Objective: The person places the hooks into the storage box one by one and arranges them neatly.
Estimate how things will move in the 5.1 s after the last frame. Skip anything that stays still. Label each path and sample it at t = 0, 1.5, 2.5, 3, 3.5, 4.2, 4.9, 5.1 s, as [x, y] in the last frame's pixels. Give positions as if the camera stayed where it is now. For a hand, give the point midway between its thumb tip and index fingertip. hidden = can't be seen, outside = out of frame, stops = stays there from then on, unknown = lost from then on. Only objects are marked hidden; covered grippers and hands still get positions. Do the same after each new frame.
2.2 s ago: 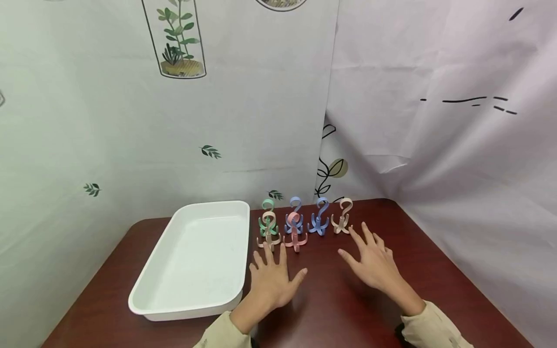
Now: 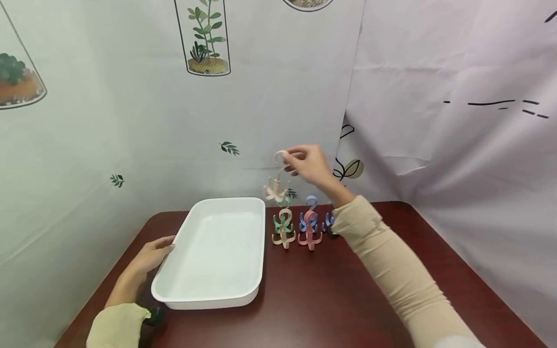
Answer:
beige plastic four-claw hook: [278, 184] [215, 222] stops
beige plastic four-claw hook: [284, 231] [284, 231] [284, 231] [284, 231] [284, 232] [269, 208] [240, 218] [239, 219]
right hand: [278, 154] [205, 205] [236, 183] [280, 206] [281, 216] [264, 185] [234, 197] [232, 201]

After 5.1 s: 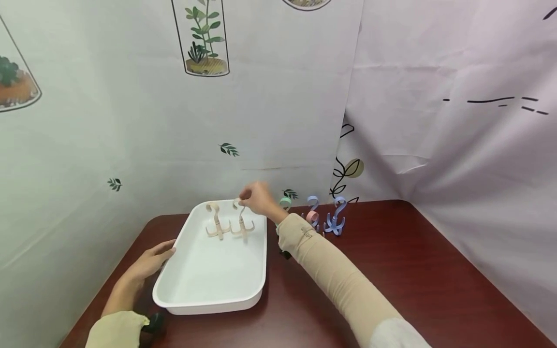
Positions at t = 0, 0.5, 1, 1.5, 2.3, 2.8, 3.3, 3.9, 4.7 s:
pink plastic four-claw hook: [312, 219] [312, 219] [312, 219] [312, 219] [309, 236] [299, 228] [264, 222] [221, 239] [218, 245]
right hand: [233, 202] [232, 206] [236, 203] [277, 201] [307, 216] [295, 209] [258, 198] [212, 217] [206, 224]

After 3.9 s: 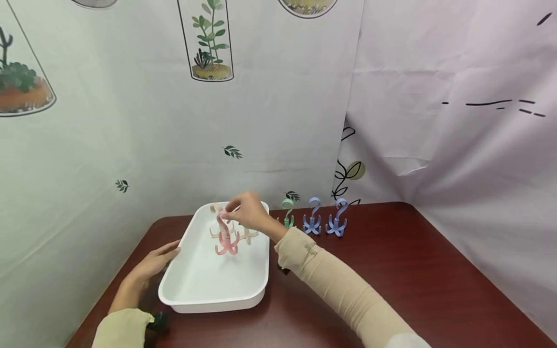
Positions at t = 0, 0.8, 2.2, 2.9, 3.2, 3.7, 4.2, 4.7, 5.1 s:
green plastic four-claw hook: [287, 216] [287, 216] [284, 216] [258, 216] [251, 229] [251, 237] stops
right hand: [217, 217] [211, 224] [282, 199] [254, 198] [246, 212] [243, 222] [243, 226] [281, 198] [308, 199]

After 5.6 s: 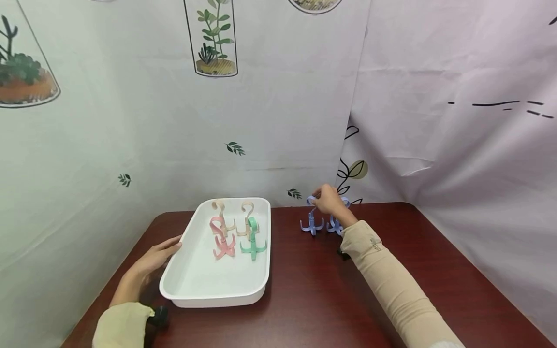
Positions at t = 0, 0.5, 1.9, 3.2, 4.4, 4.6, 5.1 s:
blue plastic four-claw hook: [312, 218] [289, 207] [224, 258] stops
blue plastic four-claw hook: [336, 222] [336, 222] [336, 222] [336, 222] [277, 218] [258, 232] [250, 249]
right hand: [308, 199] [286, 185] [212, 238] [333, 183] [278, 196] [259, 209] [244, 230]

